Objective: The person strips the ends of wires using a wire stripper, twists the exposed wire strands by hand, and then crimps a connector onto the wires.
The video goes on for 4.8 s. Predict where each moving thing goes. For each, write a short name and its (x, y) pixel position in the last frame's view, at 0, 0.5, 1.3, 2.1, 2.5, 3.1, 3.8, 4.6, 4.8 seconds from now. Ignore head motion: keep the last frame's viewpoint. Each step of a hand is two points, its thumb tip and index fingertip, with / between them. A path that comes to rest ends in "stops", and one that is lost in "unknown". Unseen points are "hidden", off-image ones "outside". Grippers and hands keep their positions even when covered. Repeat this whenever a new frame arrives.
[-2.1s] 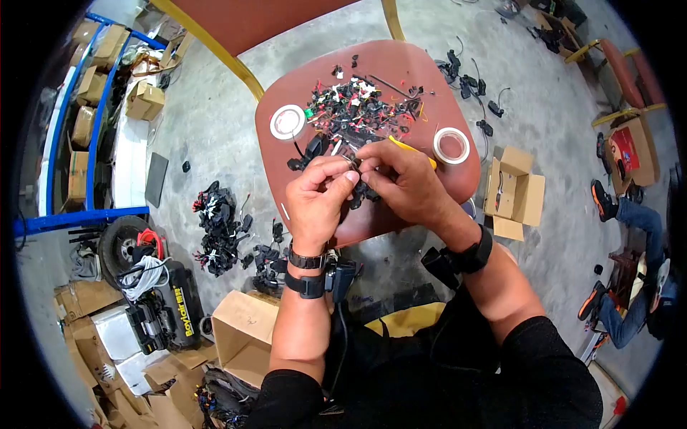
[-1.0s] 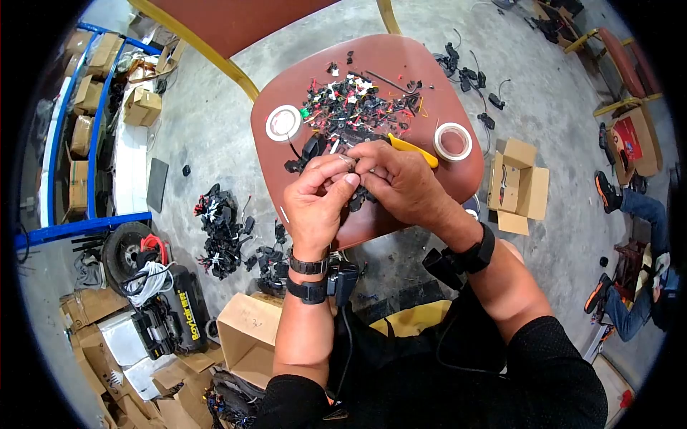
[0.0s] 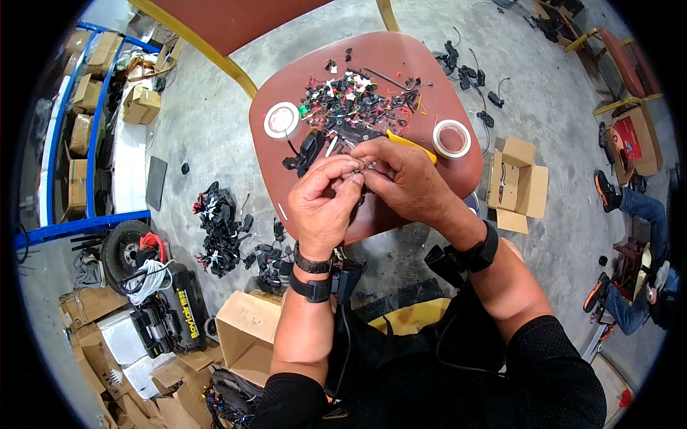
black switch with wires: (361, 191) (364, 191) (364, 191) (366, 193) (361, 201) (353, 207) (361, 192) (356, 187) (348, 205)
left hand: (358, 176)/(356, 166) (354, 177)/(356, 167) (354, 178)/(356, 168) (361, 178)/(359, 168) (347, 178)/(349, 170) (346, 185)/(349, 172) (349, 184)/(352, 173) (343, 178)/(345, 169) (338, 179)/(342, 172)
right hand: (367, 173)/(357, 150) (367, 177)/(357, 146) (367, 173)/(357, 147) (367, 173)/(358, 151) (366, 165)/(351, 141) (358, 172)/(348, 164) (361, 167)/(355, 157) (359, 168)/(348, 150) (365, 168)/(353, 143)

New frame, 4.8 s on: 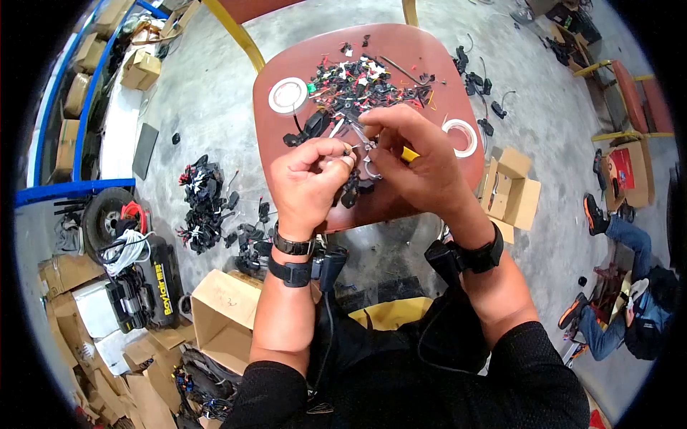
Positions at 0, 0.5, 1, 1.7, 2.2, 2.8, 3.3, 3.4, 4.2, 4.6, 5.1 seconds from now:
black switch with wires: (351, 189) (350, 199) (351, 177) (350, 200) (349, 200) (354, 202) (353, 195) (353, 197) (357, 192) (352, 203) (364, 201)
left hand: (344, 161)/(349, 154) (347, 171)/(350, 164) (357, 164)/(362, 158) (348, 170)/(352, 161) (350, 169)/(355, 159) (354, 172)/(360, 164) (349, 166)/(352, 156) (349, 167)/(352, 157) (352, 165)/(355, 157) (347, 168)/(352, 161) (360, 175)/(362, 166)
right hand: (376, 153)/(368, 124) (365, 154)/(355, 141) (374, 157)/(357, 128) (368, 162)/(354, 139) (373, 163)/(360, 141) (374, 165)/(364, 142) (369, 165)/(362, 130) (371, 164)/(360, 134) (370, 161)/(364, 139) (370, 161)/(359, 147) (377, 163)/(367, 140)

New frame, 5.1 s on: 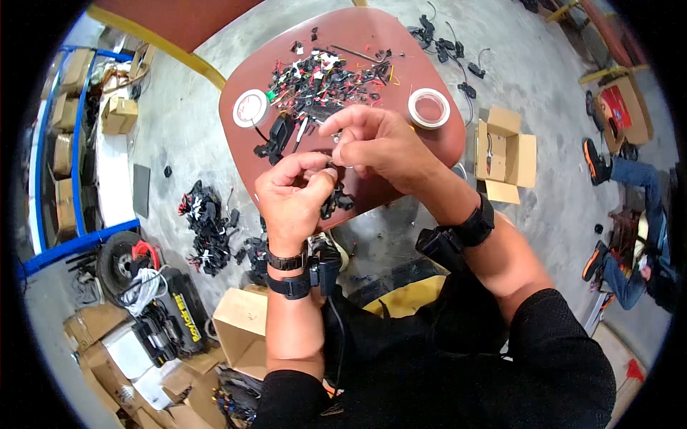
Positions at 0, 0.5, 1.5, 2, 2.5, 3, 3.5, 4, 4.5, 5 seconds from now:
black switch with wires: (337, 196) (331, 205) (324, 202) (324, 207) (329, 207) (325, 198) (324, 205) (326, 202) (331, 197) (335, 184)
left hand: (327, 171)/(328, 161) (314, 170)/(320, 161) (311, 167)/(316, 161) (317, 172)/(322, 164) (323, 173)/(324, 161) (310, 167)/(312, 161) (316, 173)/(319, 163) (323, 175)/(322, 163) (326, 175)/(325, 162) (321, 173)/(323, 162)
right hand: (339, 156)/(324, 135) (330, 155)/(314, 147) (334, 155)/(313, 141) (325, 159)/(313, 150) (335, 156)/(320, 142) (335, 159)/(313, 136) (334, 157)/(317, 145) (331, 159)/(323, 147) (338, 157)/(325, 147) (335, 159)/(314, 144)

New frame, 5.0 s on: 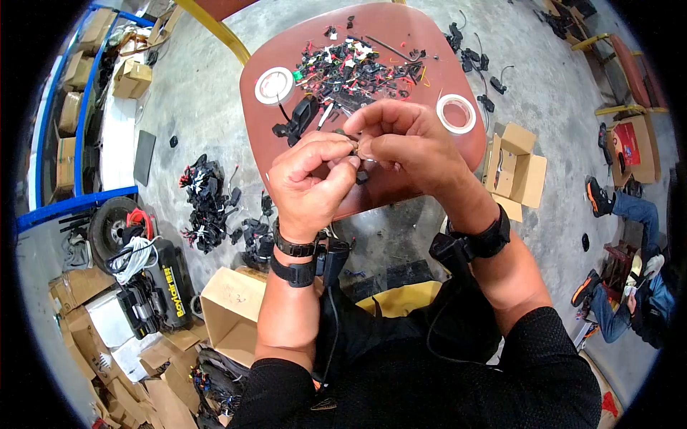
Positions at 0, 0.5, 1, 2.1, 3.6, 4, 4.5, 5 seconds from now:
black switch with wires: (360, 174) (354, 172) (342, 175) (343, 192) (356, 171) stops
left hand: (346, 160)/(350, 149) (340, 149)/(341, 140) (335, 144)/(339, 134) (334, 154)/(339, 148) (341, 145)/(337, 136) (345, 146)/(340, 135) stops
right hand: (365, 148)/(345, 130) (364, 124)/(350, 105) (359, 134)/(341, 111) (354, 138)/(341, 124) (356, 141)/(344, 114) (361, 137)/(350, 112) (360, 141)/(349, 113) (350, 148)/(343, 130)

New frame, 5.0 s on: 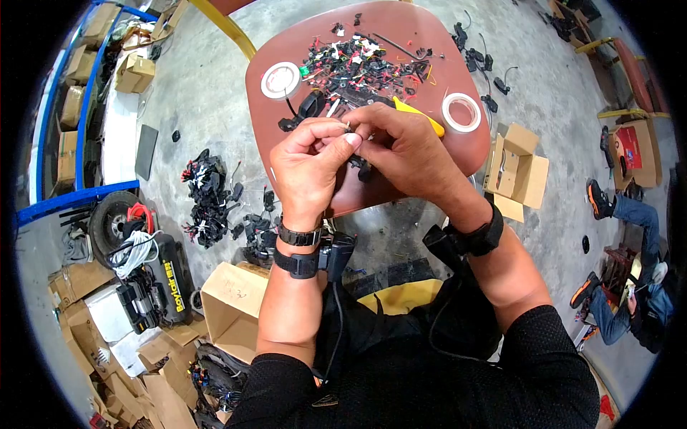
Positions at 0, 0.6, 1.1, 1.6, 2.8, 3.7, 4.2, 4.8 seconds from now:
black switch with wires: (362, 164) (362, 160) (366, 165) (364, 162) (364, 160) (366, 162) (367, 166) (377, 164)
right hand: (357, 143)/(351, 125) (371, 141)/(360, 127) (363, 142)/(360, 129) (362, 141)/(360, 128) (361, 141)/(361, 129) (363, 138)/(362, 126) (354, 138)/(356, 122) (368, 125)/(363, 109)

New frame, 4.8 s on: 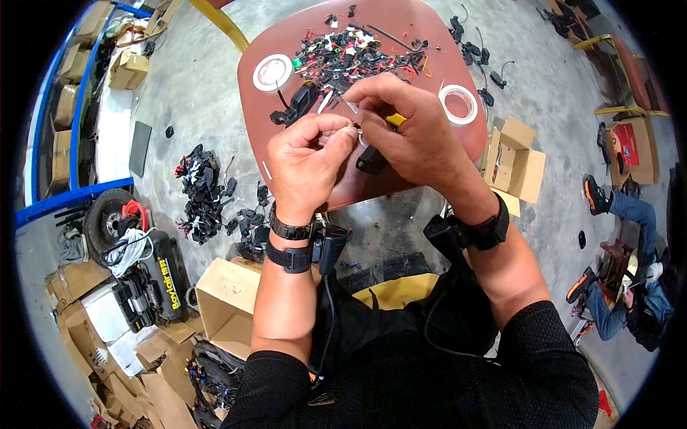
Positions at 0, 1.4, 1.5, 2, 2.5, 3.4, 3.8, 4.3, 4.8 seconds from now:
black switch with wires: (370, 157) (369, 157) (369, 156) (370, 158) (373, 157) (377, 166) (382, 167) (384, 173) (386, 173)
left hand: (350, 130)/(349, 126) (335, 116)/(340, 114) (335, 118)/(338, 116) (344, 122)/(344, 119) (344, 125)/(345, 119) (345, 135)/(338, 107) (342, 136)/(339, 103) (344, 137)/(339, 101) (343, 130)/(339, 104)
right hand: (361, 116)/(356, 99) (360, 126)/(349, 118) (359, 126)/(348, 118) (357, 134)/(351, 124) (359, 136)/(353, 126) (360, 136)/(355, 129) (362, 137)/(356, 130) (363, 139)/(354, 132) (366, 136)/(364, 131)

